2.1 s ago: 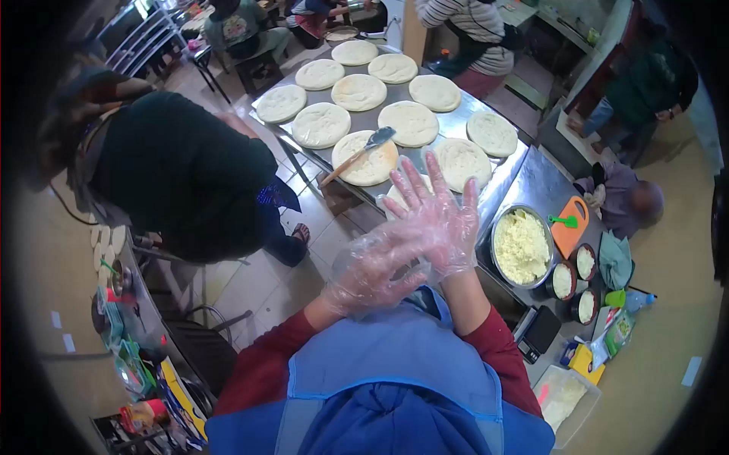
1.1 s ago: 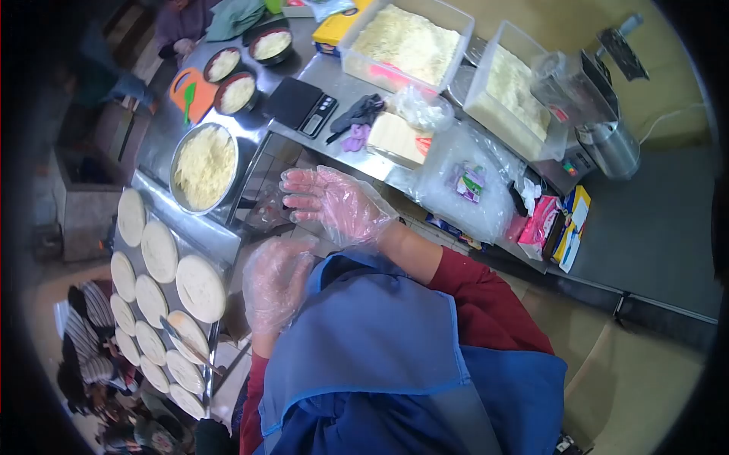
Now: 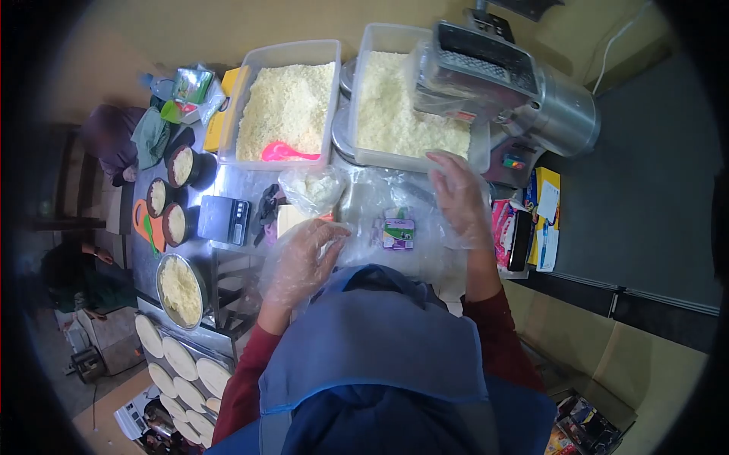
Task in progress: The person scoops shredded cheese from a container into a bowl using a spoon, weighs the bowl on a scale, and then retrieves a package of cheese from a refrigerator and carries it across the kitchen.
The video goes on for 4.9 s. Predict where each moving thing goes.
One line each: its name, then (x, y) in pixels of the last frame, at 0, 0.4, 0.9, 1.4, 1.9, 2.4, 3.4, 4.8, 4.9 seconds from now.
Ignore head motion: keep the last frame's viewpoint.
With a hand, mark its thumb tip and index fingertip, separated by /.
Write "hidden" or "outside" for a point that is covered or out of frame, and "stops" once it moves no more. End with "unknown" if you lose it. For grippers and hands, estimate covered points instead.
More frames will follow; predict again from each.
pink plastic spoon: (285, 152) (285, 152) (279, 152) (282, 151) (306, 102) (282, 110) (269, 108) (275, 145) (281, 116)
left hand: (339, 245)/(342, 235) (250, 195)/(250, 188) (219, 192)/(217, 182) (222, 133)/(217, 119) stops
right hand: (434, 170)/(435, 153) (376, 148)/(372, 133) (290, 152)/(293, 150) (296, 156)/(304, 156) (311, 111)/(323, 113) (285, 118)/(296, 123) (266, 110)/(282, 117) (276, 149)/(290, 163) (281, 120)/(296, 133)

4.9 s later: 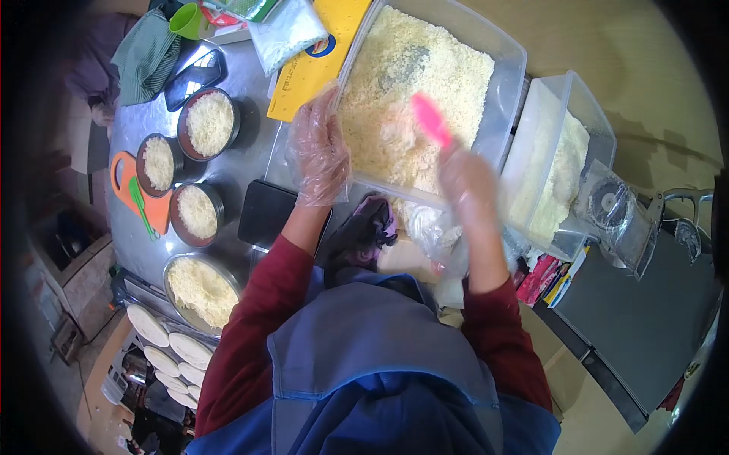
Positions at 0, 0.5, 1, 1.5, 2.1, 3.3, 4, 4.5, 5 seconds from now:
pink plastic spoon: (433, 122) (468, 73) (446, 121) (481, 78) (449, 148) (446, 121) (474, 125) (482, 72) (437, 28)
right hand: (448, 144)/(452, 163) (470, 96)/(472, 109) (451, 145)/(458, 150) (480, 100)/(481, 114) (454, 167)/(458, 179) (466, 143)/(466, 148) (481, 150)/(483, 159) (482, 91)/(483, 101) (455, 47)/(461, 50)

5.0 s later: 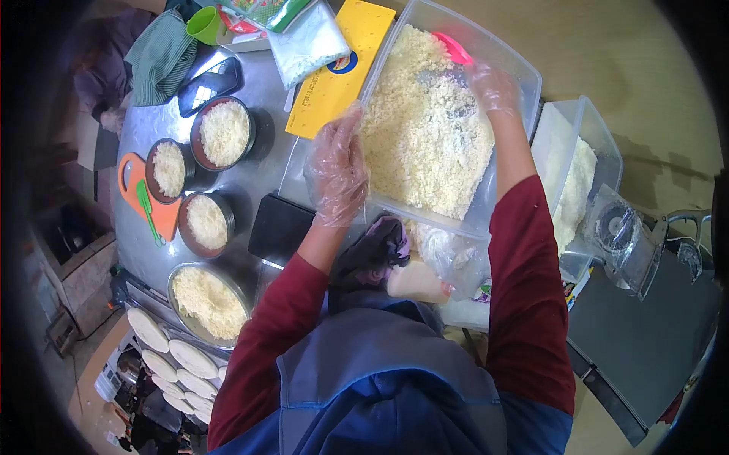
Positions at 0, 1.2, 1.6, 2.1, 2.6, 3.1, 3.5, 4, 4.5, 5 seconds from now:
pink plastic spoon: (456, 50) (486, 141) (488, 105) (468, 167) (488, 111) (424, 119) (408, 117) (420, 100) (447, 160) (465, 142)
right hand: (473, 69)/(478, 73) (495, 153)/(499, 161) (495, 121)/(499, 132) (478, 186)/(482, 194) (493, 125)/(498, 134) (443, 141)/(449, 143) (426, 139)/(425, 150) (442, 118)/(440, 123) (464, 189)/(465, 201) (477, 166)/(480, 175)

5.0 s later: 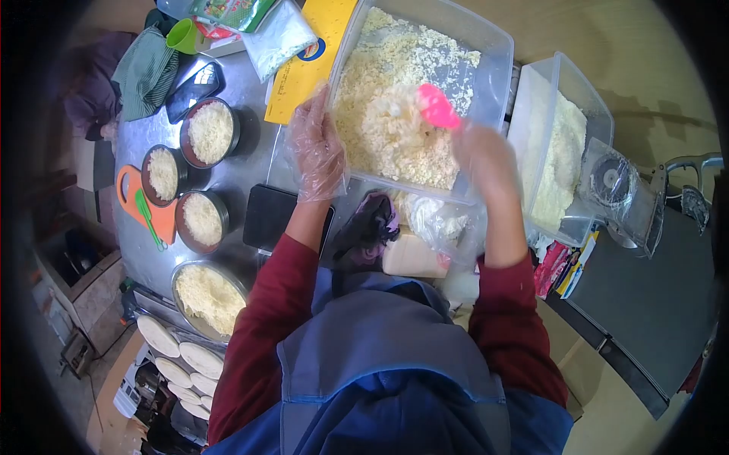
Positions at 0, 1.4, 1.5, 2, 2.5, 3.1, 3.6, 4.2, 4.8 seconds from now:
pink plastic spoon: (440, 109) (454, 158) (446, 161) (446, 163) (445, 147) (441, 171) (412, 166) (411, 140) (450, 162)
right hand: (455, 130)/(460, 141) (471, 167)/(476, 170) (472, 173)/(477, 167) (465, 167)/(471, 172) (474, 178)/(472, 149) (460, 178)/(464, 185) (439, 179)/(445, 181) (443, 156)/(445, 162) (475, 153)/(481, 160)

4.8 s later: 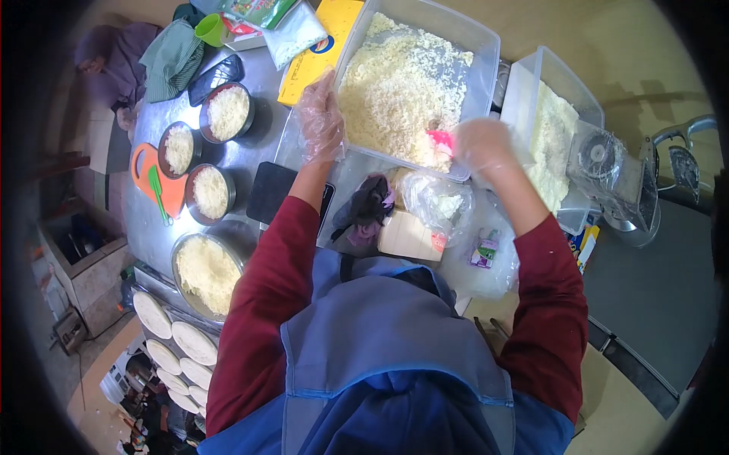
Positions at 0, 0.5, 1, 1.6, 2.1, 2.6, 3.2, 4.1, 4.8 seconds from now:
pink plastic spoon: (441, 140) (438, 147) (454, 122) (424, 132) (407, 106) (437, 107) (416, 119) (447, 98) (448, 99)
left hand: (330, 95)/(332, 73) (329, 96)/(331, 74) (330, 96)/(332, 74) (330, 96)/(333, 75) (330, 95)/(332, 74) (330, 96)/(333, 74) (330, 94)/(333, 74) (381, 95)/(379, 94) (395, 104)/(396, 91)
right hand: (463, 130)/(470, 138) (455, 137)/(462, 141) (474, 125)/(481, 133) (449, 136)/(456, 146) (430, 115)/(427, 111) (459, 113)/(457, 111) (443, 133)/(442, 136) (458, 130)/(462, 111) (458, 129)/(464, 110)

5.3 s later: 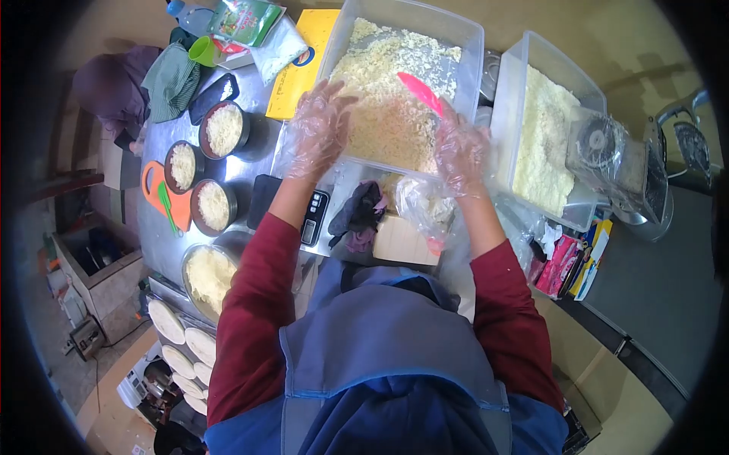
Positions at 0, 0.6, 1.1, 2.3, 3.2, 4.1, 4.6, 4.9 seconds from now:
pink plastic spoon: (424, 94) (386, 48) (363, 34) (444, 49) (386, 71) (435, 153) (482, 165) (510, 191)
left hand: (347, 114)/(353, 101) (327, 109)/(333, 86) (327, 109)/(333, 85) (325, 109)/(334, 88) (328, 112)/(341, 91) (335, 115)/(349, 95) (386, 96)/(398, 88) (392, 111)/(395, 111)
right hand: (445, 125)/(444, 98) (398, 62)/(407, 55) (377, 43)/(385, 44) (452, 52)/(459, 58) (392, 72)/(403, 74) (443, 168)/(448, 162) (491, 208)/(498, 182) (520, 233)/(526, 207)

